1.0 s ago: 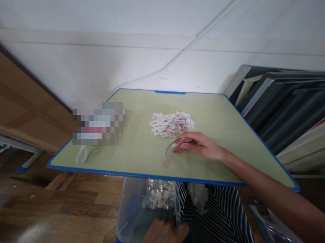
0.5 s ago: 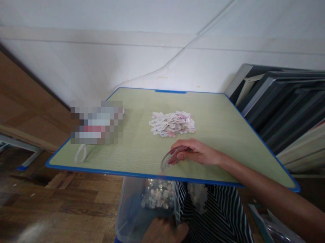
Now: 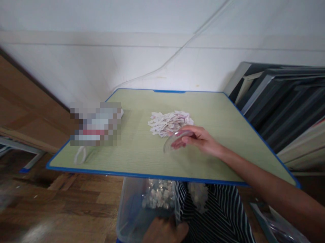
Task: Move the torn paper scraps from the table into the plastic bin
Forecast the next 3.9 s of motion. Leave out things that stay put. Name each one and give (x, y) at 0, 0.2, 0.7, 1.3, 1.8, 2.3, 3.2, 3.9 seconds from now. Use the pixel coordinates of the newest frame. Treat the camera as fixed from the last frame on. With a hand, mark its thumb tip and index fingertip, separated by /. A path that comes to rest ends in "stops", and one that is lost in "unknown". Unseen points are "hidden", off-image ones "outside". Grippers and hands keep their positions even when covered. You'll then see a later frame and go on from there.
clear plastic protractor: (175, 140) (190, 125) (184, 131) (185, 130) (187, 130) (185, 135) (178, 140) (177, 143)
pale paper scrap: hidden hidden hidden hidden (178, 138) (177, 144) (171, 148) (170, 151)
left hand: (178, 231)/(182, 233) (177, 234)/(183, 230) stops
right hand: (183, 140)/(177, 136) (192, 125)/(188, 121) (189, 132)/(184, 127) (189, 130)/(185, 126) (190, 131)/(186, 126) (188, 134)/(185, 131) (182, 140)/(178, 138) (182, 143)/(176, 140)

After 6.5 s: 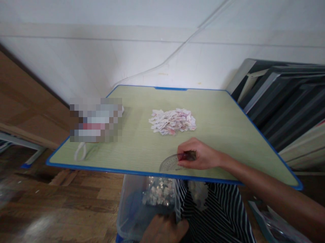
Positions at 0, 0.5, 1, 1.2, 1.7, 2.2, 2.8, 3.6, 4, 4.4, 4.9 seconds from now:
clear plastic protractor: (174, 163) (173, 163) (193, 124) (192, 123) (184, 132) (185, 128) (182, 132) (187, 139) (186, 144) (184, 140) (189, 139)
pink and white paper scrap: hidden hidden hidden hidden (171, 137) (170, 150) (170, 150) (170, 150) (170, 150) (170, 150) (175, 149)
right hand: (179, 164)/(183, 164) (179, 165)/(184, 165) (196, 125)/(198, 125) (198, 124)/(197, 123) (190, 133)/(189, 133) (191, 130)/(189, 131) (187, 134)/(186, 134) (190, 138)/(192, 139) (189, 143)/(192, 145) (188, 140)/(191, 142) (192, 138)/(193, 139)

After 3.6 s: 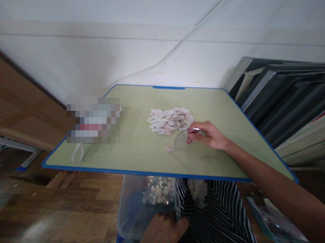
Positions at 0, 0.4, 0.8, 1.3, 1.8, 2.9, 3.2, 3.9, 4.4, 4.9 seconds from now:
clear plastic protractor: (185, 138) (185, 143) (183, 139) (187, 137) (190, 138) (186, 135) (192, 137) (195, 134) (202, 138) (208, 152)
pink and white paper scrap: (169, 148) (169, 148) (169, 148) (174, 148) (177, 147) (173, 145) (181, 146) (184, 143) (192, 151) (204, 169)
right hand: (189, 137)/(191, 138) (188, 141)/(191, 144) (187, 139)/(190, 141) (191, 136)/(192, 138) (193, 136)/(196, 138) (189, 135)/(189, 136) (196, 136)/(196, 138) (199, 134)/(199, 137) (204, 137)/(206, 141) (206, 147)/(209, 151)

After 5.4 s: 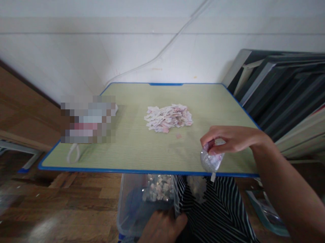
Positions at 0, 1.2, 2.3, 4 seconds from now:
clear plastic protractor: (212, 157) (181, 141) (167, 153) (183, 115)
pink paper scrap: (178, 136) (169, 147) (160, 164) hidden
right hand: (209, 154)/(213, 158) (182, 140)/(190, 144) (169, 152)/(178, 153) (189, 114)/(190, 118)

